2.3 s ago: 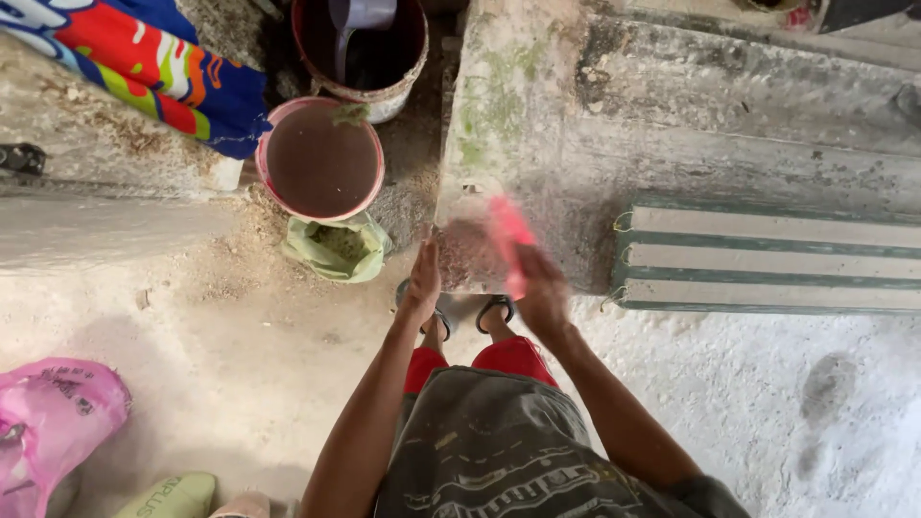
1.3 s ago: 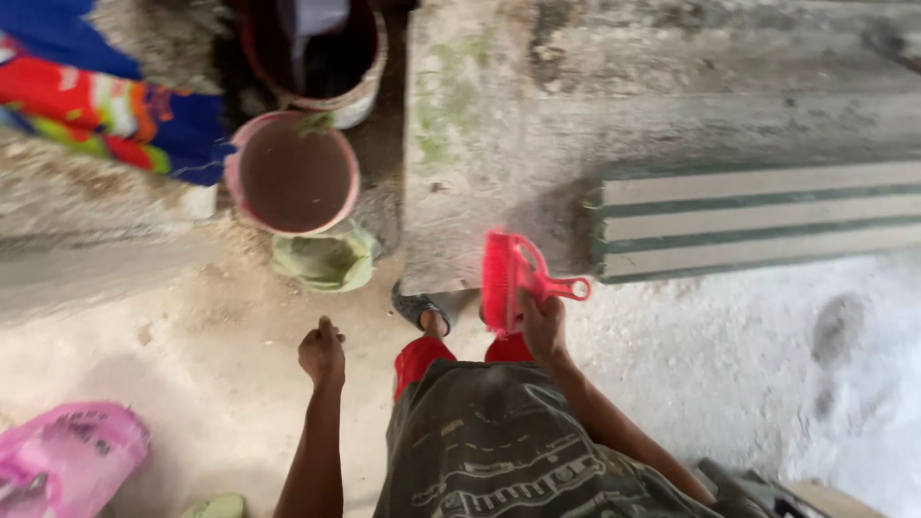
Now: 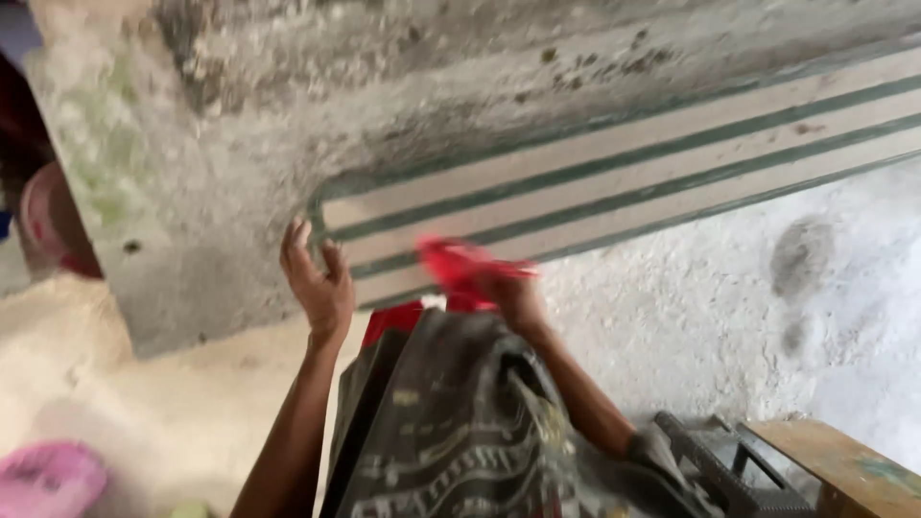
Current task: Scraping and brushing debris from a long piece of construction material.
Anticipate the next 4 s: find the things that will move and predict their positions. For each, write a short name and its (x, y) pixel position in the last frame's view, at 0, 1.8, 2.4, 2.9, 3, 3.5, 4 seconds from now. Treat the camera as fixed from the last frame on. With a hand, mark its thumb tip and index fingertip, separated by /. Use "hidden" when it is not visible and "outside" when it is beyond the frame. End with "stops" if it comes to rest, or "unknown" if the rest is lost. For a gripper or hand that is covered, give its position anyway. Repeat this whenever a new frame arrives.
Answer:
red plastic hand brush: (463, 269) (582, 106) (704, 121) (917, 110) (717, 133) outside (861, 159)
left hand: (331, 244)/(314, 224) (552, 180)/(486, 152) (568, 186)/(498, 153) (543, 205)/(490, 162) (529, 203)/(487, 162) (557, 185)/(508, 149) (831, 174)/(772, 143)
right hand: (495, 282)/(482, 266) (595, 108)/(601, 114) (774, 148)/(735, 141) (914, 132)/(917, 123) (772, 163)/(762, 155) outside (880, 160)/(884, 151)

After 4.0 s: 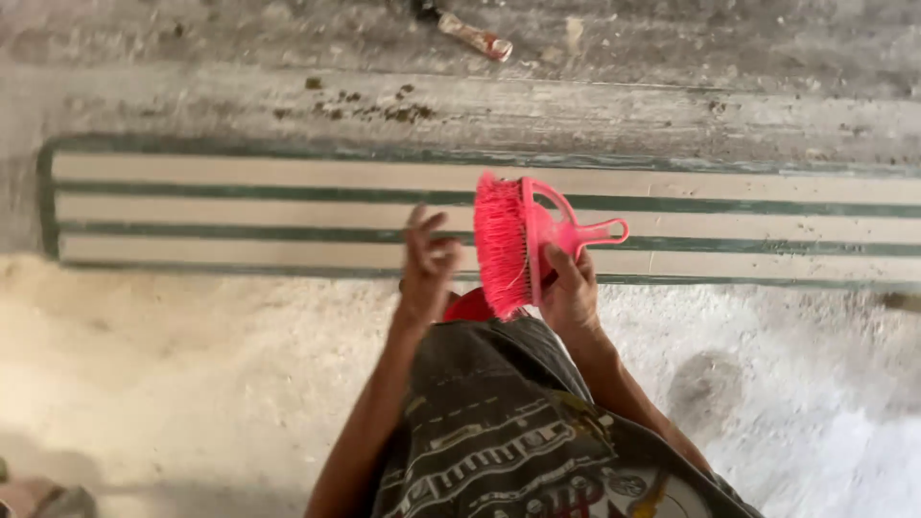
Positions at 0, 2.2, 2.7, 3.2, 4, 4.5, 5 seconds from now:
red plastic hand brush: (530, 242) (885, 164) (741, 163) (643, 168) (803, 201) outside outside
left hand: (458, 244)/(417, 201) (578, 230)/(502, 205) (617, 229)/(533, 208) (622, 239)/(545, 215) (631, 236)/(597, 225) (622, 281)/(608, 238) (701, 213)/(651, 203)
right hand: (549, 247)/(554, 239) (879, 180)/(879, 176) (762, 175)/(758, 175) (704, 171)/(691, 180) (860, 215)/(837, 229) outside outside

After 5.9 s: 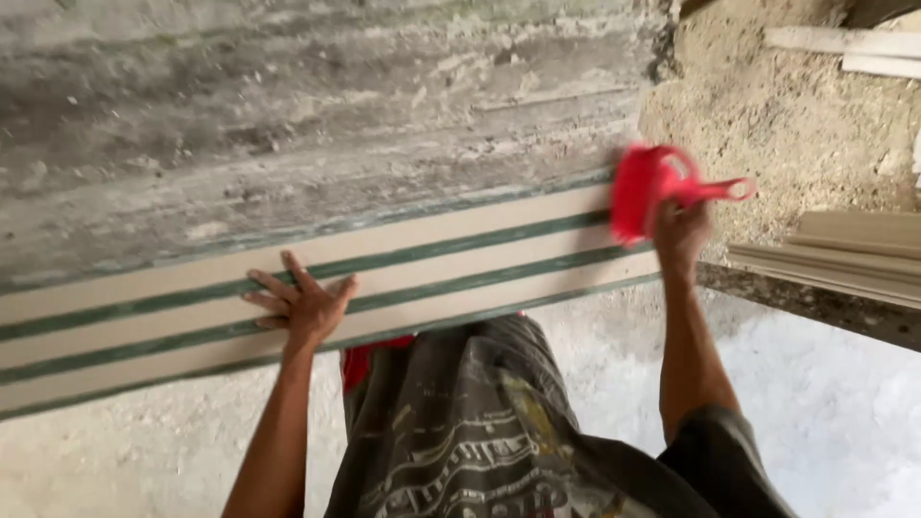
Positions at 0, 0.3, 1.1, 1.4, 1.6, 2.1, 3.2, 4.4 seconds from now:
red plastic hand brush: (659, 190) (430, 139) (565, 181) (731, 155) (554, 244) (596, 251) hidden outside
left hand: (353, 274)/(287, 255) (361, 280)/(298, 259) (358, 289)/(293, 271) (355, 293)/(291, 273) (342, 293)/(283, 278) (346, 284)/(278, 263) (345, 383)/(307, 369) (130, 517)/(162, 512)
right hand: (674, 197)/(672, 195) (464, 162)/(476, 160) (592, 180)/(598, 186) (735, 163)/(734, 160) (595, 238)/(598, 244) (629, 261)/(629, 259) unknown

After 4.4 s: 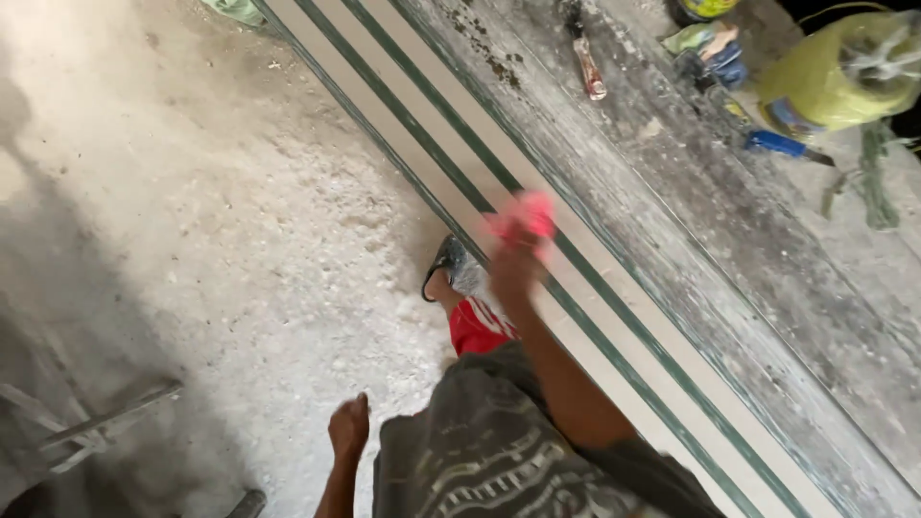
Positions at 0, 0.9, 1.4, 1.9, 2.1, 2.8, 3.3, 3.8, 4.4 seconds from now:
red plastic hand brush: (525, 220) outside outside (516, 100) (557, 179) (749, 87) (907, 93) outside (605, 25)
long green and beige striped plaster mold: (554, 281) (554, 281) (554, 281) (554, 281) (577, 87) (619, 93) (646, 96) outside outside
left hand: (361, 395)/(364, 409) outside outside outside outside unknown
right hand: (509, 252)/(518, 228) outside outside (495, 116)/(510, 120) (532, 200)/(543, 202) (787, 125)/(739, 128) (857, 155)/(802, 151) outside (594, 58)/(588, 48)

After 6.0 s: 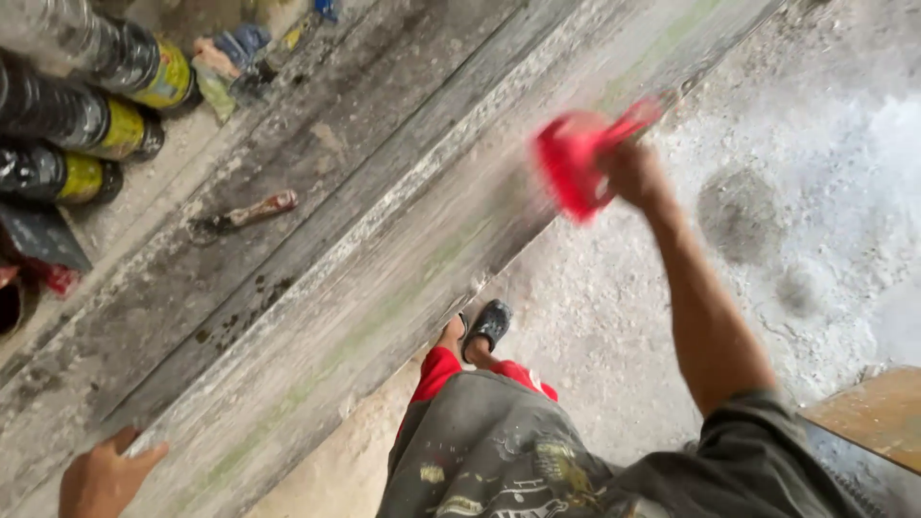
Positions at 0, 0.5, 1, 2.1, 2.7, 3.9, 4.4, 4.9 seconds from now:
red plastic hand brush: (583, 161) (488, 231) (482, 304) (778, 91) (800, 29) (726, 14) outside outside
long green and beige striped plaster mold: (396, 209) (474, 213) (549, 161) (547, 166) (526, 161) (635, 65) (648, 66) (646, 75)
left hand: (158, 450)/(137, 445) (262, 432)/(245, 394) (454, 270)/(441, 254) (438, 267)/(413, 253) (369, 293)/(346, 285) (579, 120)/(564, 99) (591, 121)/(579, 100) (588, 130)/(572, 112)
right hand: (594, 158)/(609, 151) (499, 220)/(501, 220) (500, 292)/(502, 287) (779, 106)/(776, 97) (815, 48)/(804, 60) (753, 2)/(725, 10) outside outside

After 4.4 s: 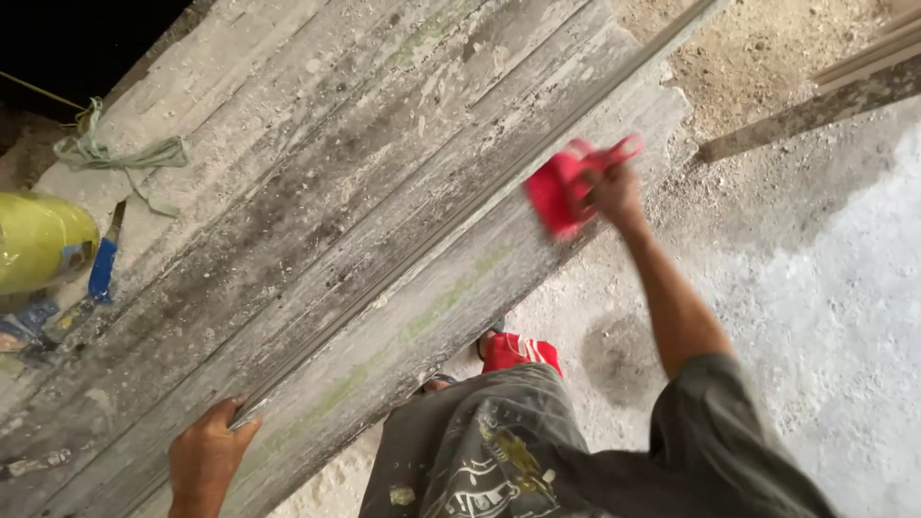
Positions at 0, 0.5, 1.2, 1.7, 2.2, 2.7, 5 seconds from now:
red plastic hand brush: (568, 187) (610, 144) (525, 251) (691, 65) (323, 107) outside outside
long green and beige striped plaster mold: (360, 305) (364, 309) (372, 302) (358, 321) (299, 392) (210, 480) (349, 434)
left hand: (251, 424)/(237, 404) (251, 432)/(238, 411) (245, 437)/(228, 421) (252, 453)/(233, 442) (261, 474)/(240, 461) (265, 431)/(259, 425) unknown
right hand: (590, 172)/(581, 165) (641, 145)/(632, 139) (561, 254)/(568, 252) (735, 38)/(729, 27) (507, 16)/(496, 41) (131, 267)/(133, 264) (437, 350)/(433, 352)

